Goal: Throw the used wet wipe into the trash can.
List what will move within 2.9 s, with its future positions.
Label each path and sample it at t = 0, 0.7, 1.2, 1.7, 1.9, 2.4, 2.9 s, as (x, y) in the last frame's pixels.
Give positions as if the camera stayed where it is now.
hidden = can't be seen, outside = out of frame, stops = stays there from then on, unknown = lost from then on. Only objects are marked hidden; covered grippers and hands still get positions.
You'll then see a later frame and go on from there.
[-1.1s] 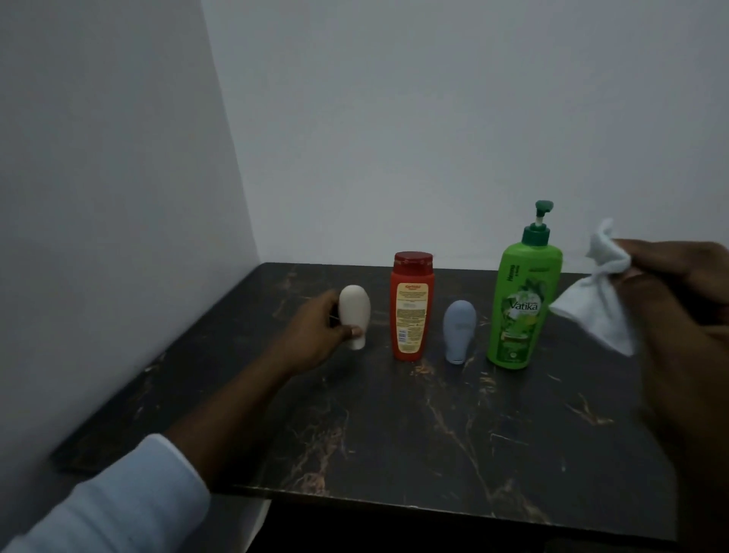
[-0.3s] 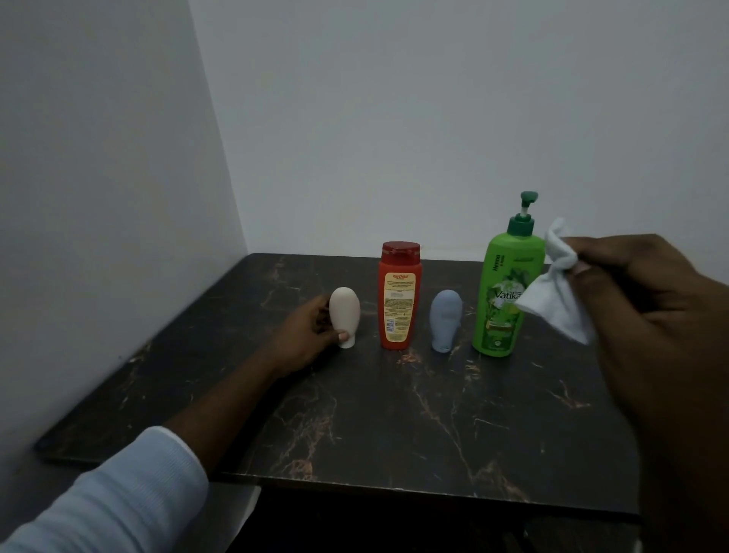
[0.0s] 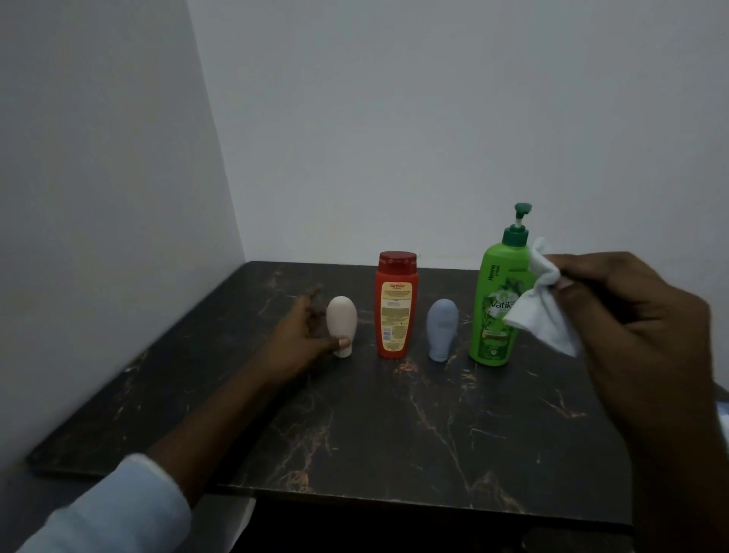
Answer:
white wet wipe: hidden (625, 329) outside outside outside outside outside

